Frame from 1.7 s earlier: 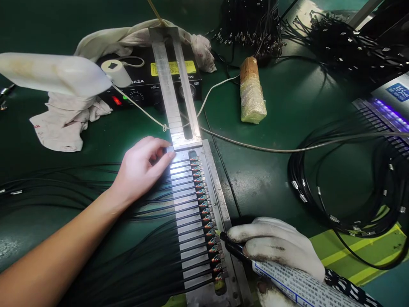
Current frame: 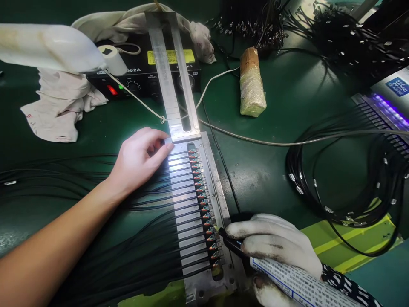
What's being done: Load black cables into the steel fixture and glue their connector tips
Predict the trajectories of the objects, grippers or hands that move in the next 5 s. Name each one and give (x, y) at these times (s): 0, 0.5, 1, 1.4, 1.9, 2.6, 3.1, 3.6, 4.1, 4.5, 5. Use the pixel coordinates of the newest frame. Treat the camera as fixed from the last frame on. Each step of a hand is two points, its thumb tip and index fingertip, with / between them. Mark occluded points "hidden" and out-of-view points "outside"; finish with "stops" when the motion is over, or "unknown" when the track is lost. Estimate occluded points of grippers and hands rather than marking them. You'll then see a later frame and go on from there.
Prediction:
glue dispensing syringe with white label: (272, 269) (274, 272) (271, 266) (284, 283) (277, 281) (282, 288) (281, 287) (278, 282) outside (283, 302) outside
right hand: (261, 265)/(244, 256) (262, 273)/(244, 259) (258, 279)/(245, 252) (273, 301)/(254, 268) (264, 306)/(248, 267) (273, 294)/(253, 275) (273, 292)/(251, 271) (262, 296)/(249, 266) outside/(253, 291) outside/(251, 282) outside/(254, 288)

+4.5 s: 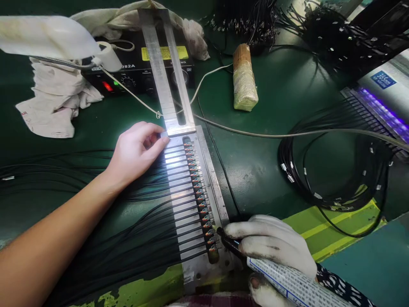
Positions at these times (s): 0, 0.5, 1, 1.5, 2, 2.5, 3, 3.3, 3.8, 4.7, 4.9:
glue dispensing syringe with white label: (270, 270) (273, 275) (272, 273) (269, 270) (279, 284) (275, 283) (278, 287) (278, 286) (275, 282) (281, 298) (281, 299)
right hand: (255, 282)/(242, 257) (262, 291)/(245, 262) (260, 289)/(246, 265) (256, 290)/(243, 259) (268, 303)/(250, 269) (264, 305)/(248, 271) (269, 293)/(249, 274) outside/(248, 275) (261, 298)/(246, 268) outside/(250, 279) outside/(252, 282)

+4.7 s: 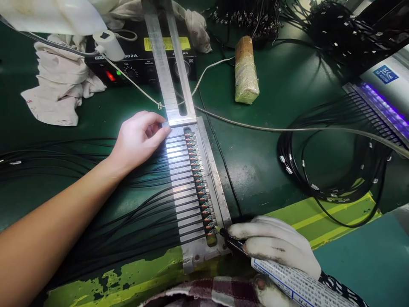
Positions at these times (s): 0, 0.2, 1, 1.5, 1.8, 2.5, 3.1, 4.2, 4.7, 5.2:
glue dispensing syringe with white label: (273, 271) (274, 272) (277, 276) (275, 272) (273, 271) (283, 289) (280, 284) (279, 282) (278, 279) (275, 275)
right hand: (263, 293)/(245, 257) (264, 291)/(247, 259) (268, 298)/(248, 263) (267, 296)/(247, 260) (263, 290)/(245, 257) (282, 303)/(252, 271) (267, 297)/(248, 268) (269, 302)/(249, 268) (267, 301)/(249, 263) (264, 285)/(247, 260)

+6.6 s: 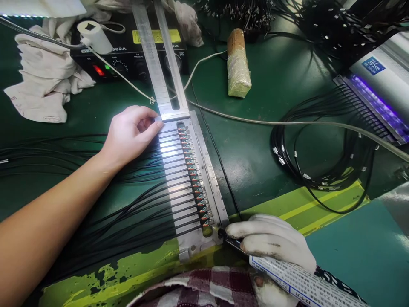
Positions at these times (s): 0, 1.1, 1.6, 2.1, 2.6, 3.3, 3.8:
glue dispensing syringe with white label: (272, 269) (271, 269) (270, 266) (270, 266) (272, 269) (281, 268) (376, 124)
left hand: (161, 125)/(160, 123) (161, 125)/(159, 123) (161, 125)/(159, 123) (161, 125)/(159, 121) (162, 125)/(160, 123) (161, 124)/(158, 124) (219, 95)/(211, 92)
right hand: (261, 295)/(242, 255) (265, 290)/(244, 258) (260, 289)/(241, 253) (255, 290)/(241, 253) (258, 294)/(241, 253) (273, 284)/(252, 250) (401, 100)/(361, 98)

